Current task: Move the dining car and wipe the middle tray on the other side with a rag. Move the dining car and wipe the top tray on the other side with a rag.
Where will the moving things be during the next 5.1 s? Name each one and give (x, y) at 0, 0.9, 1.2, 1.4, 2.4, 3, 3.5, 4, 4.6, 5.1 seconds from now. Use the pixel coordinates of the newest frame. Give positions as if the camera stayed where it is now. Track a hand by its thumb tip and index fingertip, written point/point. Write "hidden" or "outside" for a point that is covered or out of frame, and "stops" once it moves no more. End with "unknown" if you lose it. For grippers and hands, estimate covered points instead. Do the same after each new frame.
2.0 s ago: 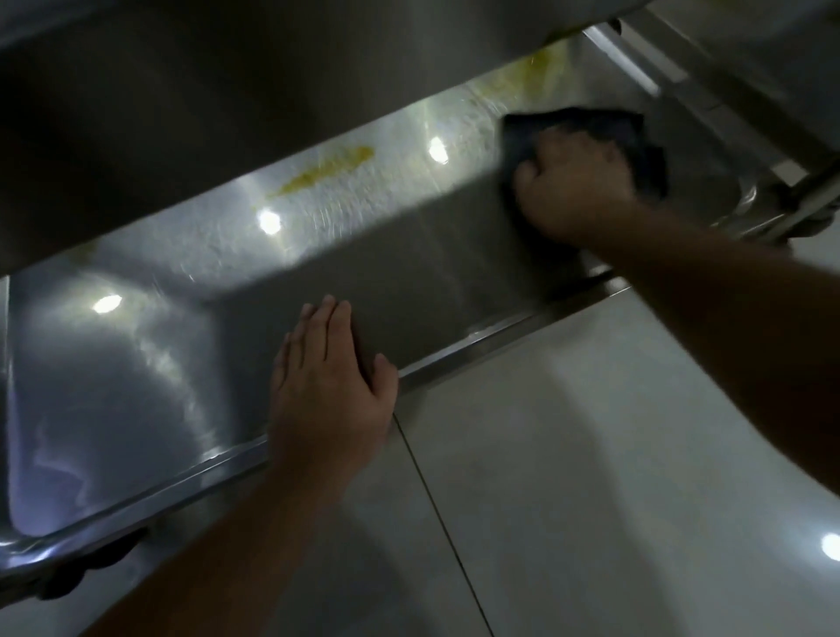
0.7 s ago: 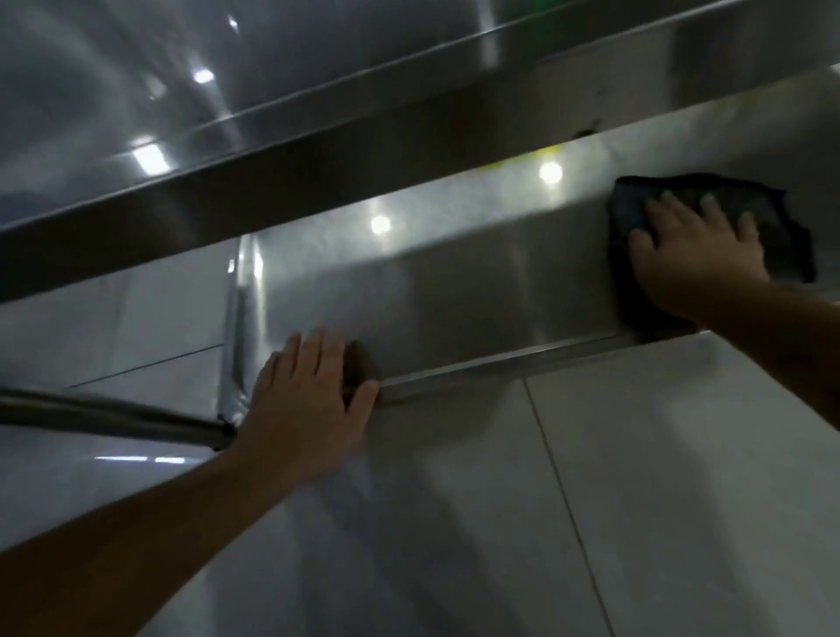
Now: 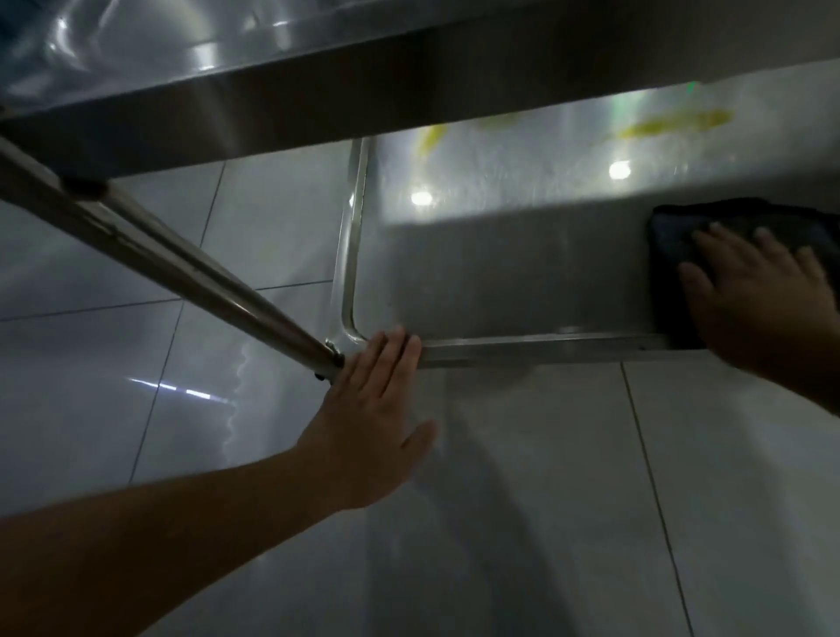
dark gray rag: (742, 260) (628, 310) outside hidden hidden hidden hidden hidden hidden hidden
left hand: (434, 421)/(410, 338) (424, 425)/(397, 332) (503, 520)/(459, 372) outside/(483, 488) unknown
right hand: (683, 264)/(698, 238) (566, 350)/(586, 340) (761, 475)/outside outside unknown

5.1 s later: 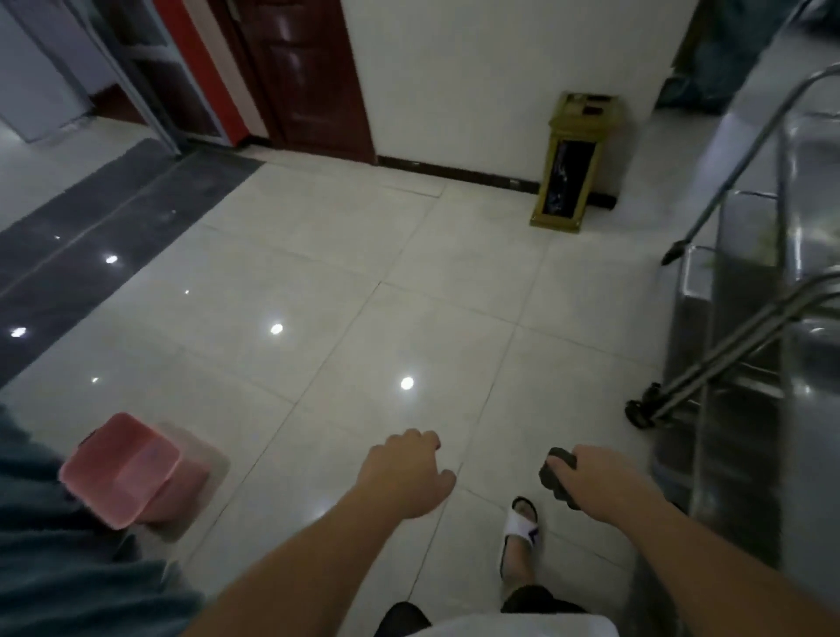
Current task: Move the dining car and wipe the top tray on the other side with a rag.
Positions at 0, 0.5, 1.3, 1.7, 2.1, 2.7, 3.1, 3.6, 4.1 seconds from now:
dark gray rag: (575, 479) (669, 343) (673, 365) (662, 390) (649, 413) (655, 445) (681, 443) (675, 434) (737, 468)
left hand: (452, 469)/(436, 441) (567, 295)/(556, 287) (645, 292)/(648, 294) (643, 324)/(643, 330) (634, 366)/(639, 370) (639, 404)/(647, 404) (648, 410)/(647, 406) (688, 408)/(691, 408) (690, 406)/(688, 406)
right hand: (549, 455)/(572, 482) (660, 322)/(665, 350) (689, 358)/(665, 364) (680, 387)/(652, 391) (671, 408)/(646, 416) (669, 441)/(653, 448) (697, 435)/(691, 446) (668, 414)/(678, 418) (734, 443)/(753, 458)

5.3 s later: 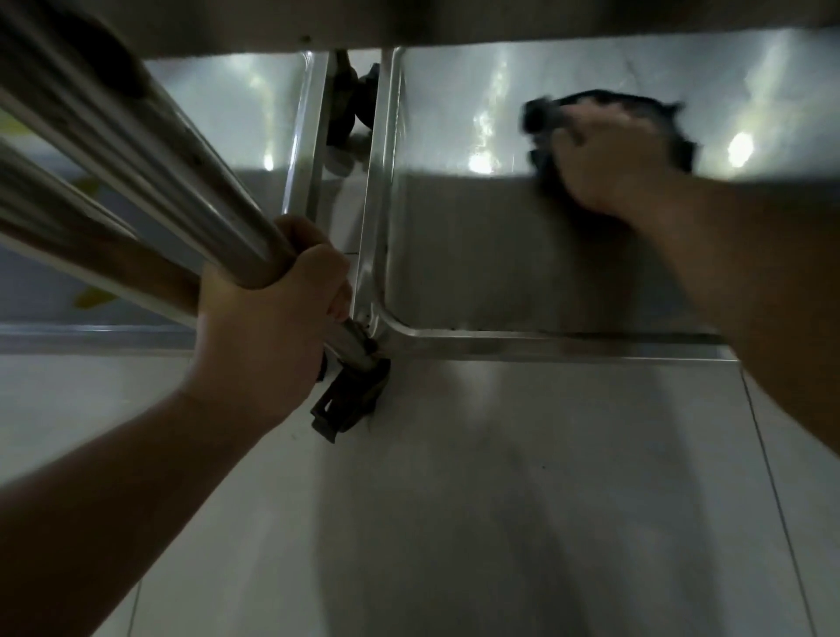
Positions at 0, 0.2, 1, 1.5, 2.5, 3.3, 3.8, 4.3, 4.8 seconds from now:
dark gray rag: (608, 142) (611, 178) (752, 279) (711, 215) (760, 143) outside outside outside outside
left hand: (338, 271)/(318, 285) (340, 269)/(323, 280) (337, 246)/(350, 267) (443, 470)/(421, 426) (628, 299)/(571, 235) (631, 294)/(576, 240) (708, 290)/(647, 243) (779, 286)/(719, 228) (763, 289)/(712, 230)
right hand: (558, 128)/(569, 117) (551, 166)/(570, 144) (685, 270)/(688, 229) (654, 205)/(651, 169) (704, 132)/(706, 106) (778, 277)/(769, 230) outside outside/(807, 286) outside

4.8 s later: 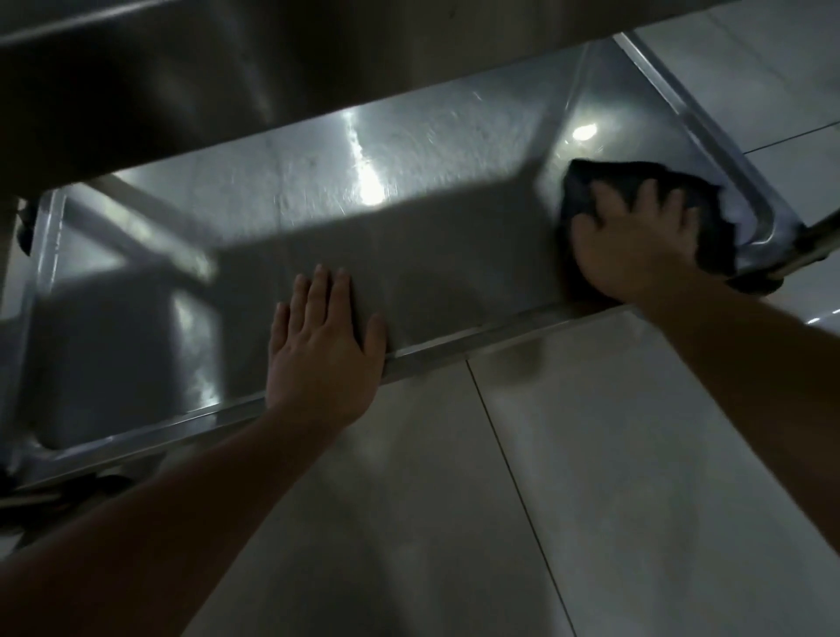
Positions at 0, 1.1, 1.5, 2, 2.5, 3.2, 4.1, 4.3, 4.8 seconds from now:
dark gray rag: (646, 223) (504, 155) (627, 197) (710, 182) (481, 308) (423, 267) (342, 267) (392, 222) (249, 332)
left hand: (375, 313)/(336, 270) (371, 313)/(340, 271) (376, 315)/(341, 275) (378, 316)/(341, 274) (369, 313)/(341, 272) (372, 311)/(322, 274) (178, 380)/(139, 345) (185, 379)/(137, 345) (158, 382)/(142, 341)
right hand: (583, 218)/(600, 190) (451, 153)/(461, 146) (571, 199)/(577, 174) (656, 171)/(674, 150) (444, 358)/(439, 324) (402, 298)/(380, 269) (315, 310)/(308, 271) (329, 230)/(354, 198) (182, 387)/(226, 346)

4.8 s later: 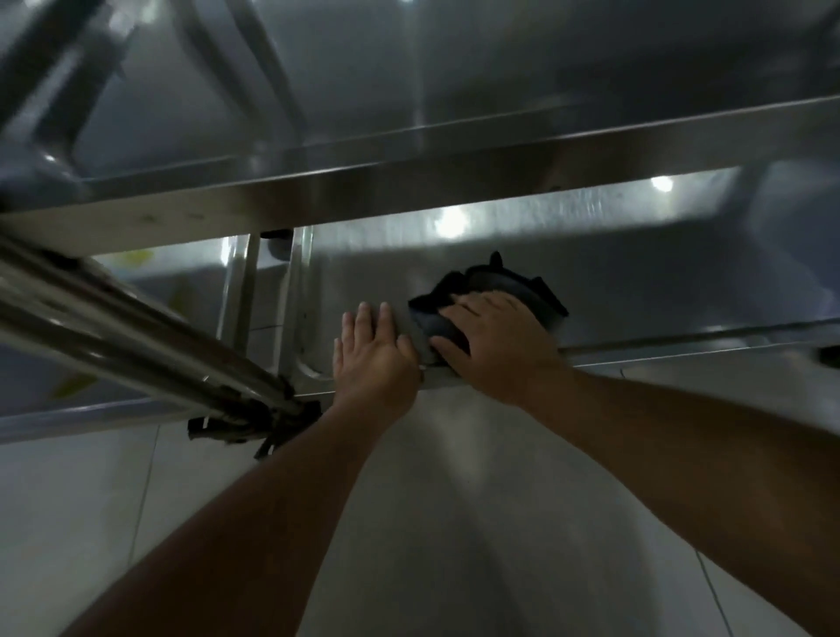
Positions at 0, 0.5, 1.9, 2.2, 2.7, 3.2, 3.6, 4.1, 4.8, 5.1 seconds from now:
dark gray rag: (483, 305) (521, 382) hidden hidden hidden hidden hidden hidden hidden hidden
left hand: (398, 334)/(380, 301) (395, 424)/(381, 373) unknown
right hand: (436, 338)/(447, 316) (444, 379)/(486, 393) unknown

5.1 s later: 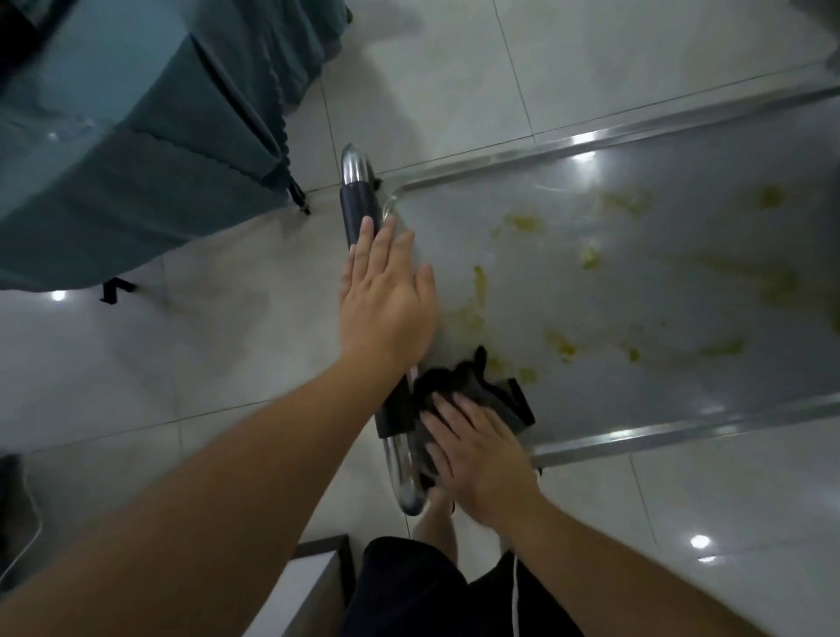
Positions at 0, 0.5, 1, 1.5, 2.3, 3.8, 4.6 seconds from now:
dark gray rag: (470, 405) (450, 264) (484, 323) (497, 269) (611, 380) (640, 158) (713, 226)
left hand: (419, 260)/(402, 225) (422, 265)/(389, 222) (418, 265)/(386, 222) (421, 266)/(388, 225) (420, 278)/(392, 226) stops
right hand: (433, 441)/(431, 414) (406, 305)/(409, 255) (445, 363)/(440, 325) (468, 296)/(464, 264) (586, 415)/(574, 378) (602, 175)/(597, 149) (673, 242)/(668, 215)

